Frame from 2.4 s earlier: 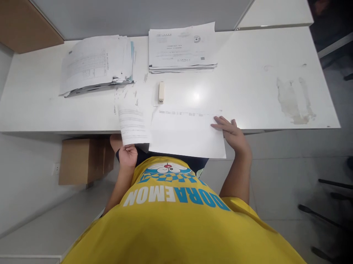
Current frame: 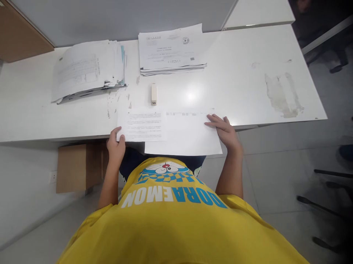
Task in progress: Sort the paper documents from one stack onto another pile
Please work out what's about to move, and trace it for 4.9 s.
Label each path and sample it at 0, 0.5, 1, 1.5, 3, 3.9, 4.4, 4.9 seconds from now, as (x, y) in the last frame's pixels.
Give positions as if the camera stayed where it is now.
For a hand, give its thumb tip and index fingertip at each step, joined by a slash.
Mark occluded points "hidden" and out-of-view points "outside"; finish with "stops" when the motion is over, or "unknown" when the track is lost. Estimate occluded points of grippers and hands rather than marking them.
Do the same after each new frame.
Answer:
small printed paper slip: (142, 125) (167, 121) (167, 122) (169, 120) (166, 126) (167, 120) (169, 117) (175, 109)
mostly blank white sheet: (183, 133) (187, 139) (187, 139) (188, 138) (185, 136) (190, 127) (193, 123) (195, 119)
left hand: (122, 136)/(120, 128) (149, 131)/(147, 120) (150, 132)/(146, 120) (150, 130)/(145, 119) (143, 127)/(142, 116) (146, 120)/(147, 113) (153, 120)/(149, 110) (159, 116)/(153, 113)
right hand: (214, 124)/(204, 125) (213, 123)/(203, 124) (213, 121)/(203, 117) (216, 136)/(212, 134) (207, 135)/(206, 131) (207, 126)/(206, 122) (210, 120)/(209, 117) (215, 120)/(214, 119)

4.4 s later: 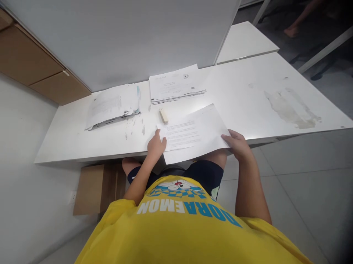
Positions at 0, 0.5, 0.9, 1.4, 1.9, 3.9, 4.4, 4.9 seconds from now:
small printed paper slip: (180, 135) (184, 128) (184, 128) (184, 128) (183, 130) (186, 130) (187, 128) (189, 128)
mostly blank white sheet: (203, 139) (205, 136) (206, 137) (212, 138) (213, 137) (214, 135) (209, 136) (210, 135)
left hand: (165, 138)/(161, 130) (171, 134)/(165, 132) (167, 136)/(165, 132) (167, 137)/(166, 133) (165, 136)/(166, 132) (165, 110)/(169, 105) (164, 112)/(170, 109) (168, 112)/(172, 111)
right hand: (220, 135)/(219, 133) (225, 135)/(224, 134) (227, 135)/(225, 134) (189, 141)/(190, 131) (189, 142)/(188, 131) (196, 143)/(190, 134) (173, 139)/(170, 129) (174, 139)/(171, 130)

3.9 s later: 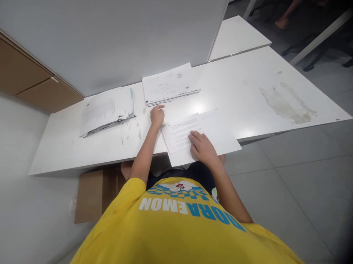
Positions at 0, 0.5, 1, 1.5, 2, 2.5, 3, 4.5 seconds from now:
small printed paper slip: (183, 132) (183, 130) (185, 129) (181, 128) (178, 135) (210, 138) hidden (162, 82)
mostly blank white sheet: (211, 135) (205, 137) (205, 136) (207, 136) (200, 133) (228, 145) (224, 106) (176, 85)
left hand: (160, 112)/(164, 107) (160, 114)/(166, 111) (163, 113)/(167, 113) (159, 113)/(164, 111) (160, 114)/(165, 112) (159, 115)/(163, 112) (159, 115)/(163, 113) (159, 115)/(162, 116)
right hand: (193, 145)/(187, 135) (170, 141)/(167, 131) (171, 141)/(168, 132) (178, 141)/(172, 137) (201, 151)/(192, 138) (227, 148)/(220, 140) (224, 117)/(225, 114) (164, 104)/(167, 93)

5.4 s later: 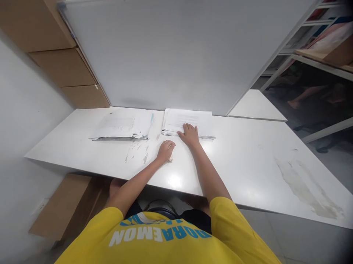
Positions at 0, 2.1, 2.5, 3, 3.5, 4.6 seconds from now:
small printed paper slip: (185, 120) (183, 128) stops
mostly blank white sheet: (200, 125) (199, 133) stops
document printed with a table: (117, 124) (118, 128) (121, 129) (136, 176) (139, 169) (165, 162)
left hand: (172, 145)/(175, 147) (135, 137)/(128, 128) (125, 130)/(125, 128) (154, 211)/(158, 189) (124, 159)/(120, 149) (134, 157)/(134, 153)

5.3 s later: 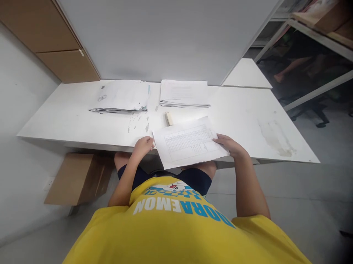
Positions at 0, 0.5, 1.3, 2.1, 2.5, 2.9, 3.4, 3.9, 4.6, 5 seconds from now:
document printed with a table: (189, 142) (203, 139) (206, 135) (207, 134) (220, 89) (181, 93) (183, 90) (185, 88) (184, 92) (184, 92)
left hand: (153, 139)/(154, 143) (167, 138)/(169, 130) (167, 130)/(175, 122) (165, 131)/(172, 122) (167, 131)/(172, 123) (166, 131)/(171, 122) (168, 132)/(172, 122) (168, 131)/(172, 122) (151, 116)/(148, 104) (125, 109)/(127, 105)
right hand: (211, 140)/(209, 139) (224, 140)/(223, 138) (226, 134)/(226, 134) (230, 134)/(229, 133) (233, 115)/(235, 117) (201, 97)/(201, 95) (204, 97)/(205, 93) (187, 105)/(187, 105) (187, 107)/(186, 106) (192, 115)/(192, 111)

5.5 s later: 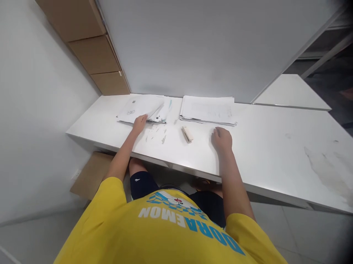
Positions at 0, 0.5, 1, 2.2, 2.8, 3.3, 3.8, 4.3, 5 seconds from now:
document with round stamps and QR code: (141, 107) (138, 102) (160, 136) (189, 139) (194, 138) (191, 139) (188, 140) (198, 156) (220, 158)
left hand: (147, 114)/(144, 123) (128, 109)/(135, 106) (171, 163)/(178, 159) (158, 145)/(155, 139) (165, 143)/(161, 136) (159, 141)/(157, 138) (157, 138)/(155, 134) (168, 139)/(167, 135) (180, 146)/(178, 150)
right hand: (216, 132)/(214, 128) (216, 131)/(212, 130) (179, 155)/(170, 154) (222, 158)/(218, 160) (216, 154)/(221, 146) (219, 154)/(220, 150) (226, 150)/(226, 145) (230, 156)/(230, 157) (243, 152)/(242, 154)

